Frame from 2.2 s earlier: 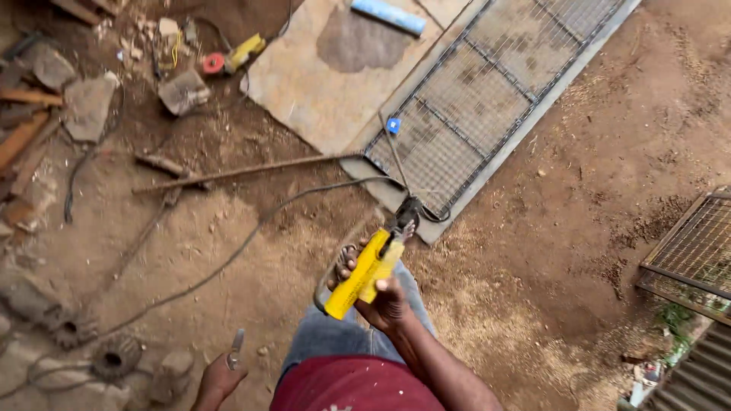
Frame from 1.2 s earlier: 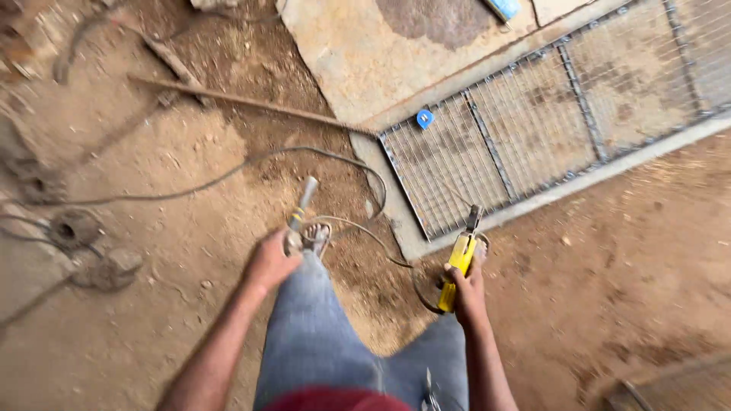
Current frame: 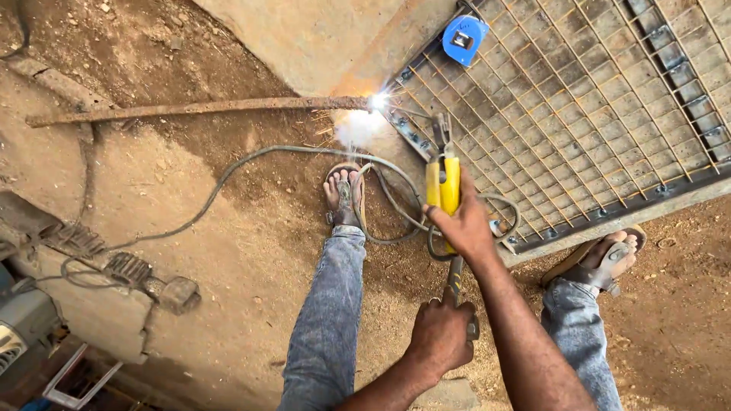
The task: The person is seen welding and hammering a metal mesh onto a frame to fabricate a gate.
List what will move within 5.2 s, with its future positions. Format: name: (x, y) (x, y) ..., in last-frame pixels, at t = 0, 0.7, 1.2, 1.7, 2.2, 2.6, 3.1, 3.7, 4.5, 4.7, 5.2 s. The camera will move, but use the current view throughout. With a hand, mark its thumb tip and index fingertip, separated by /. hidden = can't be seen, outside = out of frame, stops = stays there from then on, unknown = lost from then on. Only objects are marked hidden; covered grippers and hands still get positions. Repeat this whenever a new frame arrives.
yellow welding electrode holder: (444, 177) (445, 176) (445, 176) (446, 176) (445, 175) (445, 175) (462, 178) (439, 172) (431, 163) (433, 164) (435, 168)
left hand: (461, 341)/(465, 319) (473, 341)/(475, 317) stops
right hand: (430, 208)/(465, 164) (430, 198)/(462, 161) (430, 198)/(463, 163) (432, 198)/(455, 161) (431, 200)/(452, 160) (430, 200)/(453, 158) (441, 201)/(469, 161) (423, 200)/(458, 158) (415, 208)/(454, 147) (416, 208)/(454, 147) (419, 204)/(458, 152)

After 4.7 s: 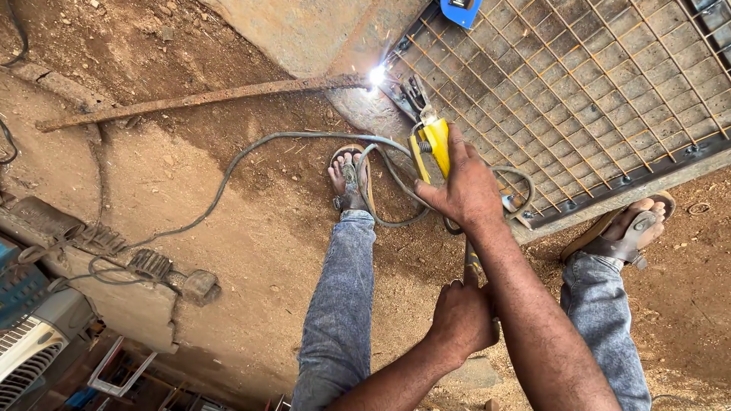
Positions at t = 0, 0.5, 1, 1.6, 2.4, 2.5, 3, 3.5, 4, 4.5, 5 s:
right hand: (419, 187)/(456, 118) (422, 182)/(460, 124) (422, 180)/(458, 125) (421, 179)/(460, 125) (424, 178)/(457, 124) (424, 178)/(458, 125) (422, 181)/(457, 131) (422, 179)/(459, 130) (428, 174)/(459, 128) stops

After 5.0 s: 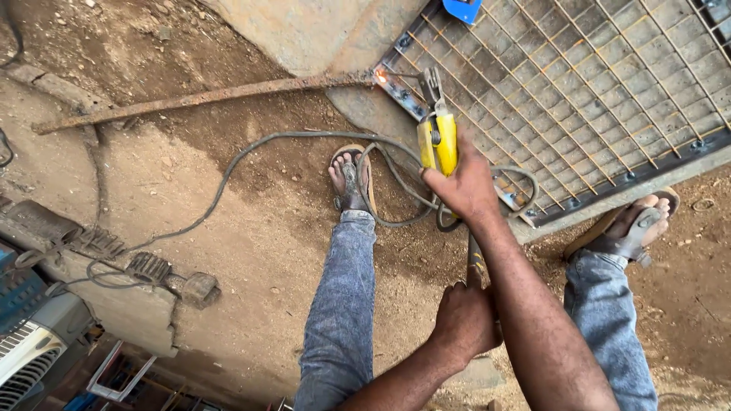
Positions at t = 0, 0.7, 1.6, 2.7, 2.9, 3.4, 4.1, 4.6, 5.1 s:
right hand: (429, 172)/(464, 122) (421, 174)/(452, 123) (423, 174)/(455, 125) (418, 181)/(453, 127) (418, 188)/(452, 137) (421, 179)/(457, 130) (416, 179)/(455, 132) (419, 178)/(457, 131) (421, 177)/(455, 130)

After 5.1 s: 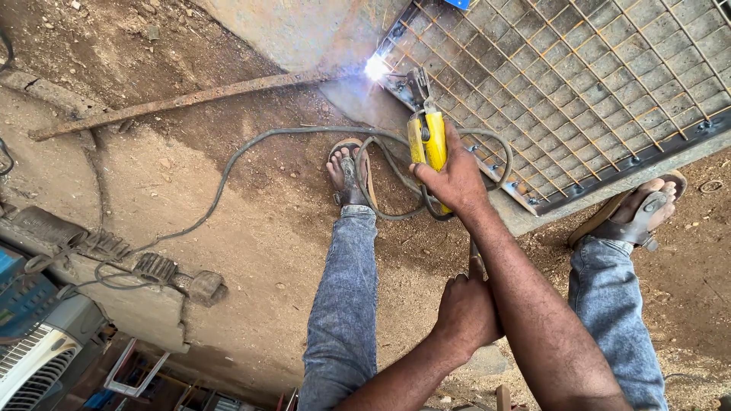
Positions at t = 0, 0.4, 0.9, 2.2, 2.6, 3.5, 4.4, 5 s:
yellow welding electrode holder: (428, 137) (513, 157) outside (565, 261) (568, 258) stops
metal-handled hammer: (475, 263) (474, 256) (390, 248) (466, 254) (469, 248) (473, 251) stops
left hand: (512, 315)/(488, 280) (497, 311)/(496, 282) (423, 288)/(413, 269) (470, 299)/(465, 269) (472, 298)/(468, 265) (476, 298)/(474, 263) stops
right hand: (416, 170)/(449, 121) (503, 191)/(530, 141) outside/(524, 391) (547, 288)/(597, 253) (549, 288)/(598, 252) stops

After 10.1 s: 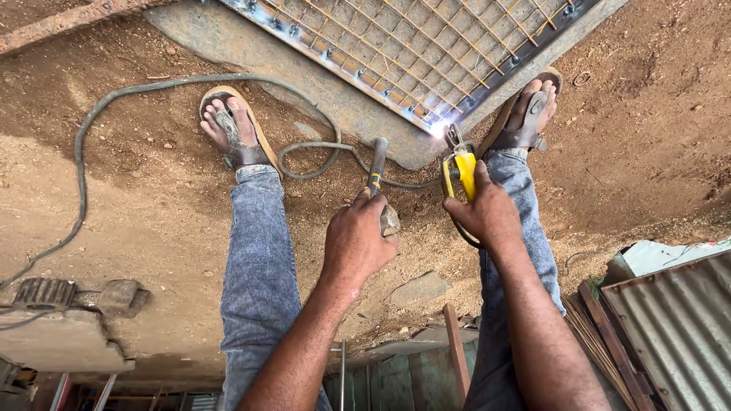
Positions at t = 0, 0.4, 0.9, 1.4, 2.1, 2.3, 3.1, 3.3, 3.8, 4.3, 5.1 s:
yellow welding electrode holder: (461, 171) (462, 171) (462, 174) (462, 177) (477, 149) (464, 155) (588, 79) (591, 66) (597, 49) (600, 50) (606, 49)
metal-handled hammer: (375, 183) (375, 183) (375, 184) (377, 191) (378, 188) (377, 190) (388, 195) (389, 190) (392, 185) stops
left hand: (389, 231)/(380, 201) (391, 236)/(381, 199) (387, 234)/(378, 198) (388, 237)/(378, 203) (391, 242)/(381, 208) (392, 238)/(382, 205) (404, 232)/(384, 199) (406, 228)/(389, 208) stops
right hand: (445, 204)/(484, 160) (447, 202)/(483, 160) (446, 203)/(483, 162) (446, 203)/(483, 167) (458, 188)/(492, 142) (445, 188)/(487, 143) (568, 110)/(628, 67) (568, 102)/(628, 56) (574, 93)/(632, 42) (582, 93)/(638, 40) (587, 95)/(639, 40)

